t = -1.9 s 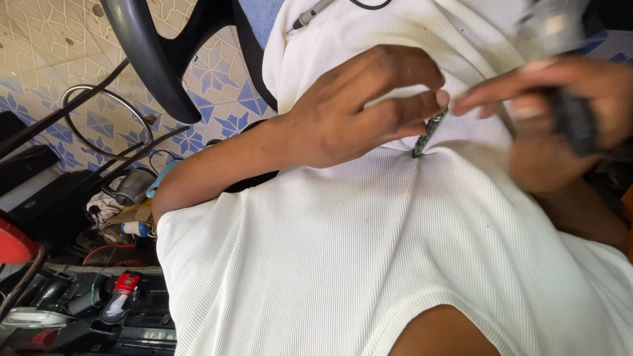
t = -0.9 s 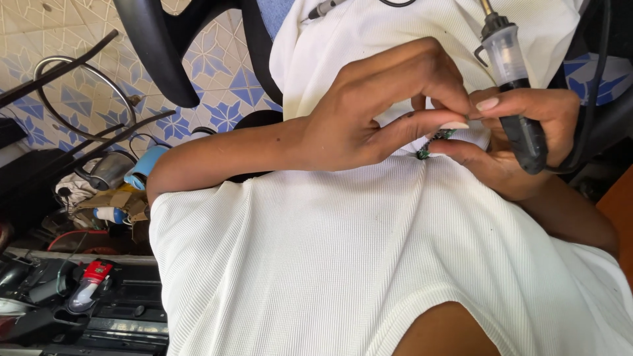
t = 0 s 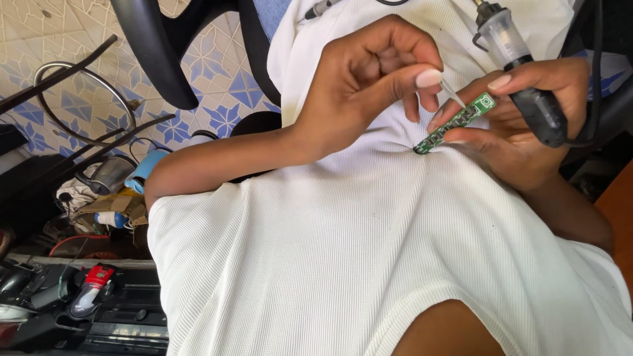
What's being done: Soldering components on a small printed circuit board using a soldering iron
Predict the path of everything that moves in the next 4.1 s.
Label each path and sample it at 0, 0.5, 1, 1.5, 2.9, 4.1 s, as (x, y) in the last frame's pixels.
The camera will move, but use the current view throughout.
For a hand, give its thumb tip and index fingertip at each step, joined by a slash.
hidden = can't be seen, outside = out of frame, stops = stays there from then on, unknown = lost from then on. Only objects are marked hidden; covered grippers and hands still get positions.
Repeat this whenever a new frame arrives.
small green circuit board: (455, 124) (454, 124) (450, 127) (449, 129) (453, 136) (440, 151)
soldering iron with black handle: (504, 42) (502, 43) (495, 44) (496, 45) (526, 59) (578, 94)
small component with thin metal legs: (451, 92) (453, 91) (457, 94) (460, 101) (462, 109) (462, 127)
left hand: (431, 78)/(435, 72) (434, 70)/(436, 70) (442, 73)/(444, 74) (448, 80)/(449, 78) (439, 99)/(461, 83) (455, 175)/(481, 103)
right hand: (447, 140)/(505, 84) (446, 137)/(501, 85) (442, 142)/(489, 90) (440, 144)/(473, 100) (438, 154)/(495, 111) (464, 181)/(537, 139)

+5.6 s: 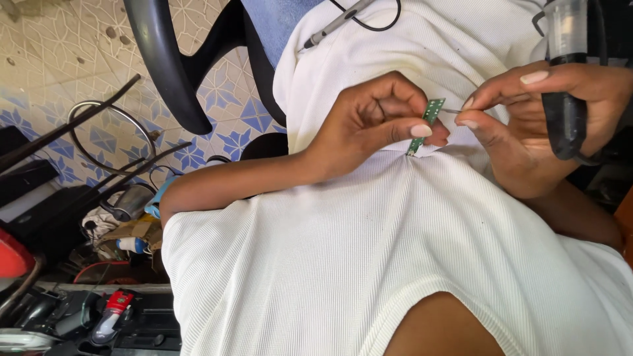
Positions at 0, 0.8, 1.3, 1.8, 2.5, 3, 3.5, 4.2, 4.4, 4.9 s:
small green circuit board: (425, 123) (490, 51) outside (526, 50) (509, 12) (496, 18) (500, 34) outside outside outside
soldering iron with black handle: (567, 30) outside outside outside outside outside outside outside outside (536, 110)
small component with thin metal legs: (451, 111) (513, 47) (607, 65) (550, 39) (562, 23) (538, 40) (527, 52) (487, 24) outside outside
left hand: (424, 131)/(424, 117) (474, 69)/(517, 62) outside (516, 58)/(516, 52) (501, 49)/(501, 9) (521, 77)/(485, 9) (526, 94)/(469, 39) (501, 40)/(420, 6) (455, 2)/outside outside
right hand: (459, 98)/(509, 88) (524, 41)/(609, 21) outside (556, 40)/outside (584, 21)/outside (554, 38)/outside (539, 43)/outside outside (618, 208)/outside (518, 126)/(559, 120)

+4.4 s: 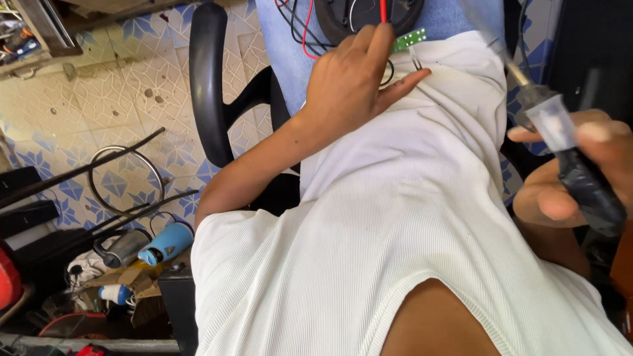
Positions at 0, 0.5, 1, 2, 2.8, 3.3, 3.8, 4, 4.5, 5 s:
small green circuit board: (401, 44) (402, 46) (404, 48) (405, 51) (405, 53) (406, 54) (407, 56) stops
soldering iron with black handle: (552, 124) (491, 141) (479, 139) (464, 144) (465, 145) (463, 144) (458, 144) stops
small component with thin metal legs: (416, 62) (411, 65) (411, 66) (411, 70) (410, 72) stops
left hand: (428, 72)/(384, 51) (423, 71)/(382, 53) (422, 73)/(384, 54) (422, 78)/(386, 58) (420, 79)/(386, 59) (418, 79)/(385, 62) stops
right hand: (552, 200)/(598, 136) (481, 153)/(508, 148) (466, 153)/(489, 147) (456, 161)/(462, 156) (458, 163)/(462, 156) (456, 163)/(462, 156) (456, 159)/(455, 157) (455, 159)/(452, 156) stops

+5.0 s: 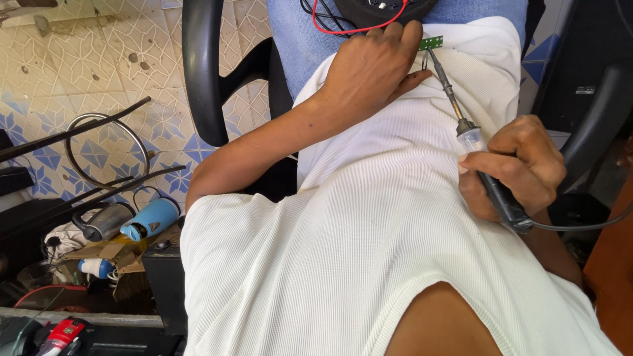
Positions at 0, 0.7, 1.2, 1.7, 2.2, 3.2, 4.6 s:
small green circuit board: (424, 44) (424, 45) (424, 46) (425, 47) (425, 47) (421, 50) (450, 92)
soldering iron with black handle: (473, 143) (472, 142) (473, 142) (472, 141) (475, 141) (474, 142) (561, 56)
small component with thin metal legs: (424, 62) (423, 63) (422, 63) (422, 62) (421, 61) hidden (463, 90)
left hand: (431, 71)/(402, 48) (429, 71)/(402, 49) (425, 70)/(402, 50) (425, 69)/(402, 49) (424, 69)/(402, 50) (414, 63)/(398, 49) (443, 110)/(434, 127)
right hand: (470, 157)/(465, 158) (469, 157)/(464, 157) (468, 158)/(464, 157) (467, 160)/(463, 156) (470, 157)/(464, 157) (467, 160)/(466, 156) (471, 93)/(529, 74)

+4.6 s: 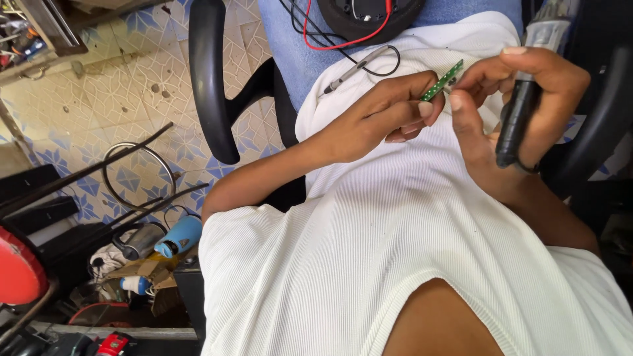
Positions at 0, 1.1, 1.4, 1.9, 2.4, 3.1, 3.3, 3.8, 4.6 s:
small green circuit board: (435, 89) (443, 95) (423, 83) (422, 79) (417, 73) (417, 81) stops
soldering iron with black handle: (545, 40) (557, 47) (583, 70) (561, 78) (617, 112) (575, 114) (578, 114) (568, 116) (543, 126)
left hand: (429, 107)/(425, 125) (435, 106)/(426, 120) (428, 92)/(410, 97) (434, 91)/(403, 88) (424, 76)/(394, 76) (422, 86)/(398, 82) stops
right hand: (459, 87)/(513, 62) (463, 91)/(529, 70) (490, 110)/(553, 88) (499, 124)/(545, 91) (587, 178)/(600, 160) (580, 138)/(593, 113) (582, 137)/(597, 114) (573, 138)/(587, 117) (545, 141)/(557, 129)

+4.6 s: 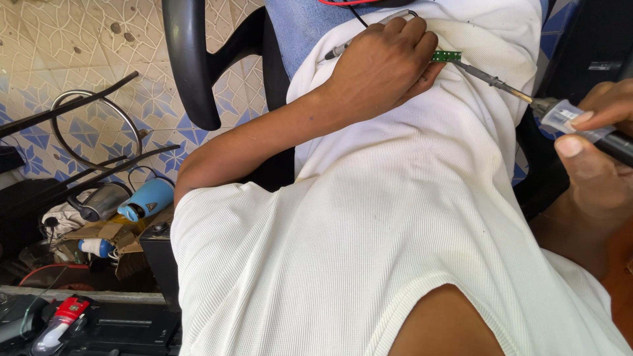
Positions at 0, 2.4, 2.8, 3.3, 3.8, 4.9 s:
small green circuit board: (439, 56) (442, 26) (425, 31) (421, 30) (419, 31) (416, 33)
soldering iron with black handle: (566, 118) (608, 119) (540, 125) (505, 125) (497, 125) (491, 124)
left hand: (441, 60)/(415, 54) (433, 11)/(433, 58) (434, 3)/(419, 60) outside/(418, 60) outside/(416, 60) (427, 1)/(416, 62)
right hand: (566, 135)/(579, 123) (616, 136)/(611, 140) (528, 137)/(549, 134) (495, 142)/(515, 129) (488, 140)/(497, 134) (481, 140)/(489, 134)

